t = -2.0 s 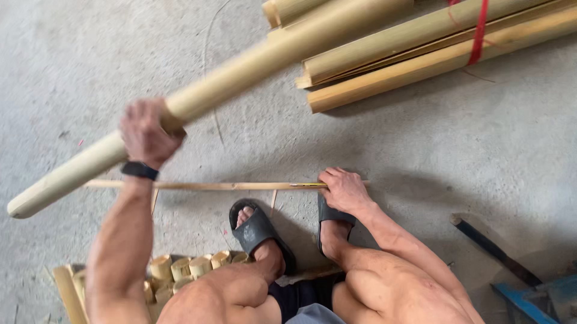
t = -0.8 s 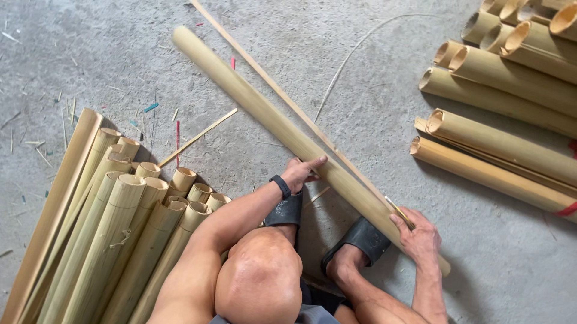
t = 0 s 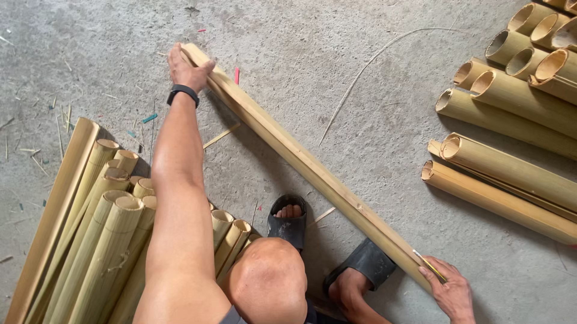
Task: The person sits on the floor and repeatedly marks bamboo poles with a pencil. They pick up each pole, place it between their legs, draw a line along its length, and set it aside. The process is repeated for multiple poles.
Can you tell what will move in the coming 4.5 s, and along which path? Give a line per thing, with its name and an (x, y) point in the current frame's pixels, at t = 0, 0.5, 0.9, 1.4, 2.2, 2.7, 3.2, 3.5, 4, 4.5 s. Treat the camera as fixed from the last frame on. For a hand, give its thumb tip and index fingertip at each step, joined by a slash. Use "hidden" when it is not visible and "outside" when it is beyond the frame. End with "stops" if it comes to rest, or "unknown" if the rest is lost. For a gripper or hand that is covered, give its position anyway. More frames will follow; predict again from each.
yellowish bamboo pole: (311, 173) (317, 178) (318, 184) (315, 167) (278, 128) (275, 128) (275, 127) (292, 132) (283, 133) (277, 143)
long thin bamboo measuring strip: (311, 160) (319, 166) (319, 170) (327, 163) (296, 131) (291, 134) (292, 133) (293, 125) (317, 115) (317, 115)
yellow and black pencil: (430, 266) (403, 249) (393, 238) (389, 221) (460, 250) (430, 239) (428, 237) (433, 248) (429, 249) (427, 238)
left hand: (213, 64)/(175, 42) (200, 63)/(183, 51) (203, 63)/(187, 53) (309, 156)/(316, 125) (289, 151)/(307, 139) (289, 153)/(308, 140) (290, 153)/(310, 139) (303, 152)/(301, 140) (348, 206)/(368, 191) (347, 211)/(369, 195)
right hand: (422, 269)/(426, 258) (402, 254)/(404, 245) (390, 241)/(393, 232) (389, 228)/(392, 222) (440, 230)/(422, 231) (402, 225)/(407, 230) (400, 224)/(406, 229) (403, 228)/(409, 233) (405, 227)/(409, 230) (402, 223)/(405, 228)

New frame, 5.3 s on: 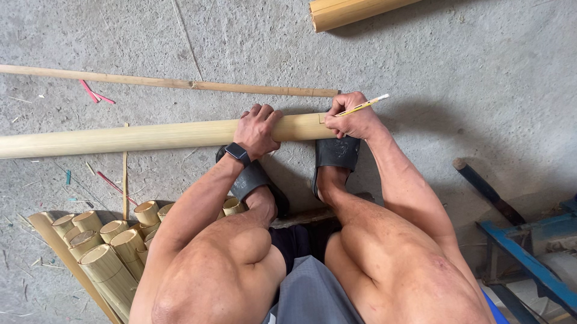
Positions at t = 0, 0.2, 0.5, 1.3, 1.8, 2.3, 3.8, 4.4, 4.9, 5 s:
yellowish bamboo pole: (149, 138) (149, 136) (149, 133) (150, 125) (150, 126) (152, 125) (150, 118) (154, 113) stops
yellow and black pencil: (357, 108) (357, 108) (357, 108) (357, 110) (370, 130) (377, 137) (353, 121) (382, 129) (373, 131) (374, 132)
left hand: (275, 141)/(280, 113) (275, 139)/(280, 112) (276, 137)/(279, 112) (275, 132)/(273, 109) (286, 142)/(291, 108) (286, 137)/(294, 108) (288, 133)/(295, 103) (289, 128)/(292, 97) (281, 121)/(290, 97) (280, 120)/(286, 98)
right hand: (326, 119)/(334, 120) (327, 121)/(335, 121) (327, 121)/(336, 122) (329, 120)/(331, 120) (337, 114)/(345, 112) (342, 114)/(340, 112) (324, 127)/(332, 127) (351, 104)/(352, 106) (338, 119)/(345, 115) (339, 120)/(347, 116)

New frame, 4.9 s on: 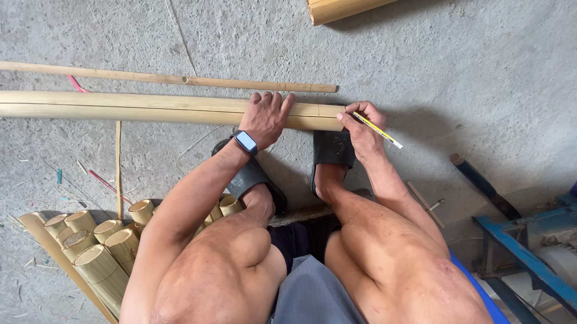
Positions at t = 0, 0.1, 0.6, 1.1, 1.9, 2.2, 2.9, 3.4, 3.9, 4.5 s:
yellowish bamboo pole: (149, 108) (149, 108) (150, 108) (147, 110) (150, 111) (149, 109) outside outside outside hidden
yellow and black pencil: (375, 128) (377, 129) (375, 131) (360, 129) (357, 127) (352, 131) (342, 123) (339, 117) (350, 114) (347, 95)
left hand: (280, 117)/(289, 91) (279, 116)/(286, 92) (277, 115)/(280, 100) (275, 114)/(279, 101) (275, 115)/(279, 100) (274, 117)/(279, 99) (153, 136)/(145, 105) (60, 271)/(15, 270) (81, 268)/(60, 261) (10, 202)/outside
right hand: (339, 115)/(346, 111) (340, 116)/(348, 112) (342, 113)/(350, 112) (324, 120)/(332, 124) (325, 123)/(333, 122) (323, 127)/(331, 127) (299, 106)/(303, 106) (300, 114)/(306, 114) (313, 111)/(317, 113) (321, 84)/(314, 97)

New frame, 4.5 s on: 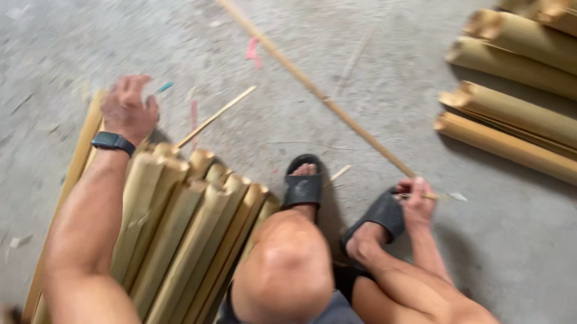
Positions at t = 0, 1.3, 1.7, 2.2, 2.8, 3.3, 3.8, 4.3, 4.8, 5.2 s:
pale greenish bamboo pole: (536, 119) (498, 140) (450, 148) (401, 25) (295, 2) (295, 94) (324, 145) (331, 157) stops
long thin bamboo measuring strip: (302, 79) (302, 79) (302, 79) (302, 79) (299, 80) (524, 75) (311, 88) (329, 140) (325, 169) (327, 156)
yellow and black pencil: (433, 196) (523, 151) (475, 149) (448, 148) hidden hidden (451, 190) (465, 232) (469, 247) (468, 247)
left hand: (151, 100)/(149, 83) (257, 114)/(260, 121) (312, 161)/(316, 114) (393, 37)/outside outside (231, 88)/(234, 60) (305, 135)/(322, 121) (227, 73)/(193, 54) (207, 61)/(182, 48) (204, 51)/(183, 44)
right hand: (419, 178)/(403, 182) (506, 145)/(482, 151) (460, 139)/(431, 144) (440, 140)/(429, 139) (415, 162)/(417, 157) (549, 208)/(556, 207) (440, 194)/(449, 185) (452, 235)/(459, 226) (453, 247)/(456, 238) (451, 247)/(455, 237)

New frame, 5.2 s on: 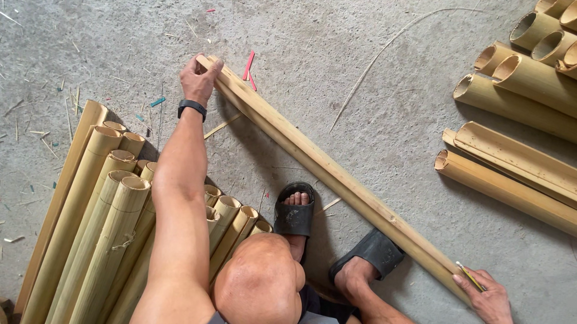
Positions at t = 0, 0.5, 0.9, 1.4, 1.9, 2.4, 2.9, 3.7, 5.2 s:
pale greenish bamboo pole: (334, 180) (344, 182) (347, 180) (348, 167) (284, 116) (262, 118) (263, 120) (290, 123) (287, 121)
long thin bamboo measuring strip: (334, 172) (347, 173) (352, 170) (363, 162) (294, 114) (273, 114) (275, 116) (295, 109) (316, 100)
yellow and black pencil: (471, 277) (422, 239) (397, 207) (398, 194) (474, 218) (435, 212) (425, 221) (439, 228) (436, 219)
left hand: (222, 63)/(202, 55) (233, 64)/(207, 56) (232, 64)/(206, 57) (348, 184)/(369, 160) (296, 135)/(312, 124) (272, 135)/(290, 120) (268, 137)/(287, 121) (310, 126)/(310, 116) (354, 194)/(370, 173)
right hand: (453, 276)/(458, 265) (418, 242)/(426, 235) (395, 212)/(398, 204) (394, 197)/(401, 194) (462, 202)/(435, 202) (405, 205)/(411, 207) (400, 205)/(406, 208) (409, 205)/(412, 207) (407, 205)/(412, 209)

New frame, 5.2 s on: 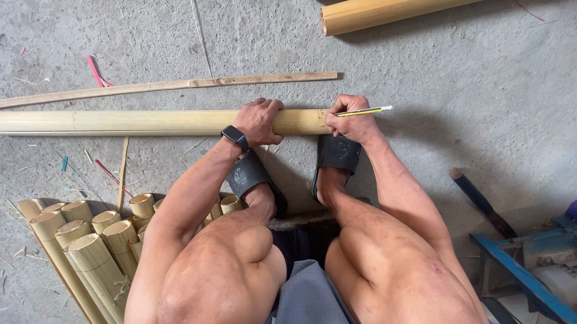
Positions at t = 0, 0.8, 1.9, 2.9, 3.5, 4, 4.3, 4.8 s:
pale greenish bamboo pole: (153, 122) (152, 118) (153, 119) (154, 114) (155, 110) (154, 105) (147, 102) (49, 167)
left hand: (278, 138)/(279, 107) (281, 135)/(278, 105) (283, 137)/(282, 105) (285, 135)/(283, 102) (285, 130)/(282, 103) (289, 129)/(287, 102) (280, 125)/(282, 96) (172, 129)/(166, 99)
right hand: (326, 117)/(332, 118) (326, 118)/(333, 121) (326, 117)/(334, 118) (327, 117)/(334, 118) (326, 121)/(333, 123) (327, 123)/(333, 123) (331, 108)/(335, 112) (316, 106)/(320, 108)

